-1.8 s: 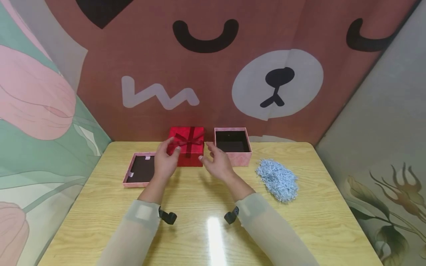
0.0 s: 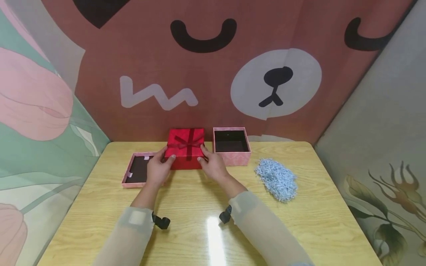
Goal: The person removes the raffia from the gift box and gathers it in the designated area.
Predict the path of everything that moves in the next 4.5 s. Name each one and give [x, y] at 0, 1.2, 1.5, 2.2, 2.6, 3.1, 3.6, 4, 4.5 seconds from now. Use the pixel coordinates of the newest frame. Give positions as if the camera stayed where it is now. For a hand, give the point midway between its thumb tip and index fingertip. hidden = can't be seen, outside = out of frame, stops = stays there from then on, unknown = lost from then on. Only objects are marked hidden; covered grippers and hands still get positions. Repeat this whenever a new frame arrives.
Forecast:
red gift box lid with ribbon bow: [186, 143] [189, 153] [189, 156] [192, 166] [193, 173] [197, 178] [205, 178] [212, 176] [214, 175]
red gift box base: [186, 163] [188, 175] [190, 178] [192, 192] [194, 199] [196, 205] [204, 205] [213, 203] [214, 202]
left hand: [172, 150] [174, 162] [175, 167] [175, 178] [176, 185] [180, 190] [189, 190] [197, 190] [199, 189]
right hand: [201, 151] [205, 163] [207, 166] [209, 177] [210, 185] [215, 191] [224, 190] [232, 188] [233, 187]

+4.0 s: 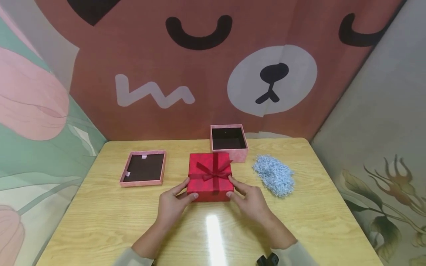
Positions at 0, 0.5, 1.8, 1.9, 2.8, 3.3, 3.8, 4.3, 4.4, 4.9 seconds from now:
red gift box lid with ribbon bow: [210, 173] [212, 172] [210, 163] [209, 162] [190, 159] [180, 160] [168, 160] [156, 165] [153, 166] [147, 178]
red gift box base: [211, 197] [213, 197] [213, 179] stops
left hand: [195, 187] [197, 186] [193, 175] [191, 175] [169, 173] [158, 172] [147, 172] [132, 176] [131, 177] [121, 184]
right hand: [230, 185] [231, 184] [231, 175] [231, 174] [213, 175] [206, 176] [197, 181] [188, 187] [186, 190] [176, 199]

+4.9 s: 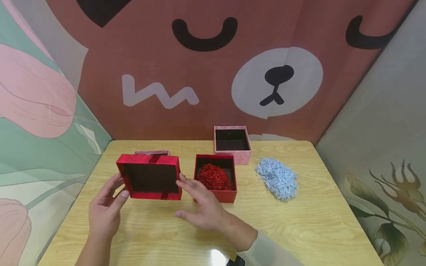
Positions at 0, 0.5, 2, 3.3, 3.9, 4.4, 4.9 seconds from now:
red gift box lid with ribbon bow: [150, 177] [146, 186] [134, 209] stops
left hand: [125, 182] [117, 190] [116, 217] [118, 220] [122, 208] [140, 197] [161, 192]
right hand: [178, 199] [170, 205] [154, 219] [155, 222] [160, 211] [166, 202] [177, 193]

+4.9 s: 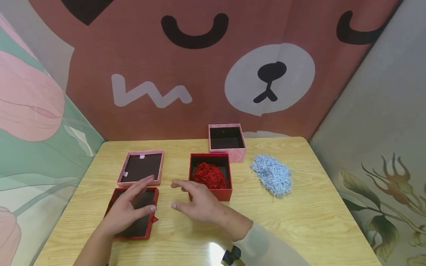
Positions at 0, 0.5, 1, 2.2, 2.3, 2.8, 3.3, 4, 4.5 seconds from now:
clump of red raffia: [209, 176] [209, 176] [209, 176] [209, 176] [209, 176] [198, 179] [199, 180] [199, 175] [204, 172]
left hand: [155, 194] [175, 186] [188, 180] [195, 178] stops
right hand: [172, 193] [187, 181] [197, 176] [200, 175] [200, 175] [199, 176] [204, 176] [201, 170] [205, 166]

